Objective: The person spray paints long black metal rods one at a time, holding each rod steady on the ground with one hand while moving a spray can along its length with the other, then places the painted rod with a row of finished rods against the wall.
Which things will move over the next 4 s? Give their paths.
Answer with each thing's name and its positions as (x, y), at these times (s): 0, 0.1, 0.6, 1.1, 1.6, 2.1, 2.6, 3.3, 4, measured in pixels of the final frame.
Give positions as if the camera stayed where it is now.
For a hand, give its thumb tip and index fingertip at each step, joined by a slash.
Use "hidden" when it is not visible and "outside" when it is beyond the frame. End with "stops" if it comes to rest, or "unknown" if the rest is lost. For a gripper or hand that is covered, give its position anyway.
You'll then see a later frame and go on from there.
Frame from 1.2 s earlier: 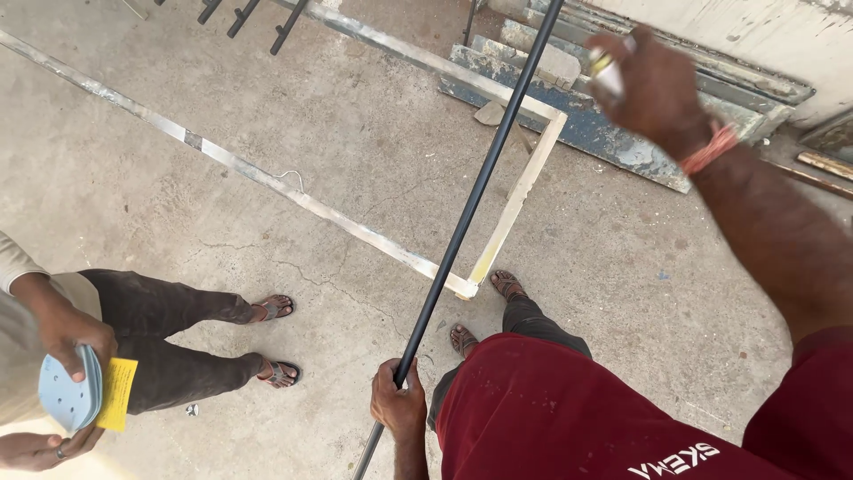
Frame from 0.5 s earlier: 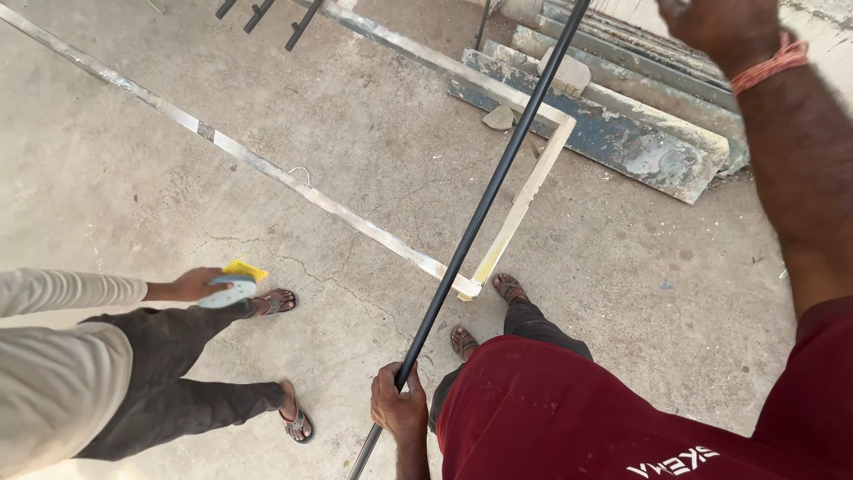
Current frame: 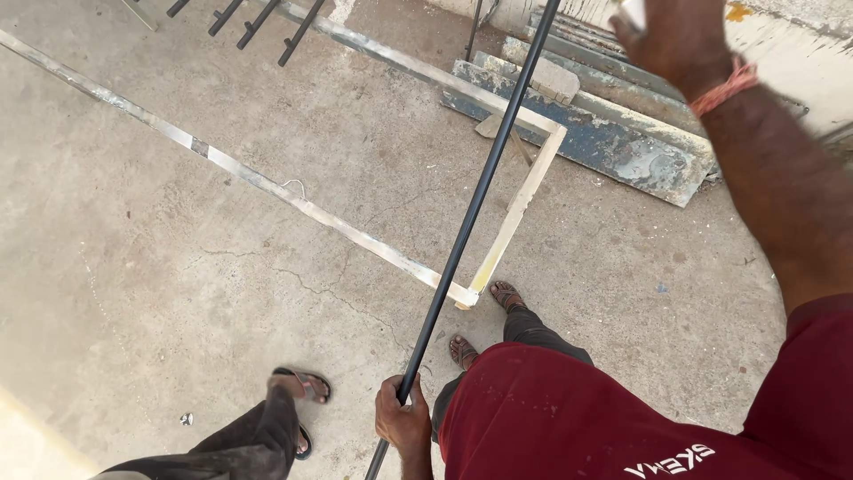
long black metal rod: (472, 213) (469, 218) (455, 217) (445, 229) (443, 247) (443, 256) (434, 244) (420, 239) (430, 236)
white spray paint can: (578, 100) (576, 102) (553, 135) (521, 290) (550, 187) (527, 273) (563, 220) (495, 325) (506, 320)
left hand: (414, 378)/(404, 383) (415, 376)/(405, 382) (410, 368)/(401, 373) (415, 363)/(404, 369) (429, 361)/(425, 368) (436, 365)/(431, 370) (422, 351)/(412, 352) (417, 349)/(408, 355) (407, 346)/(400, 348)

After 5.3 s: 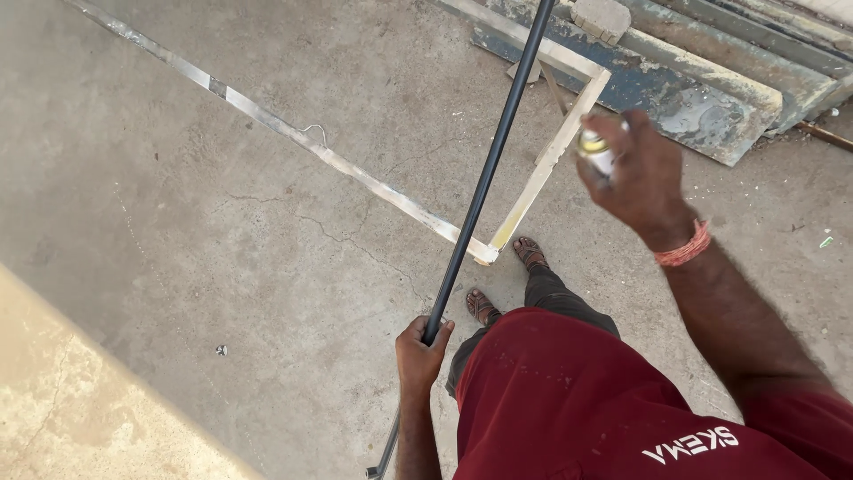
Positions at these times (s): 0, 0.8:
long black metal rod: (484, 183) (597, 110)
white spray paint can: (606, 159) (718, 232)
left hand: (450, 322)/(442, 332) (559, 272)/(549, 281)
right hand: (575, 162)/(586, 129) (681, 246)/(693, 203)

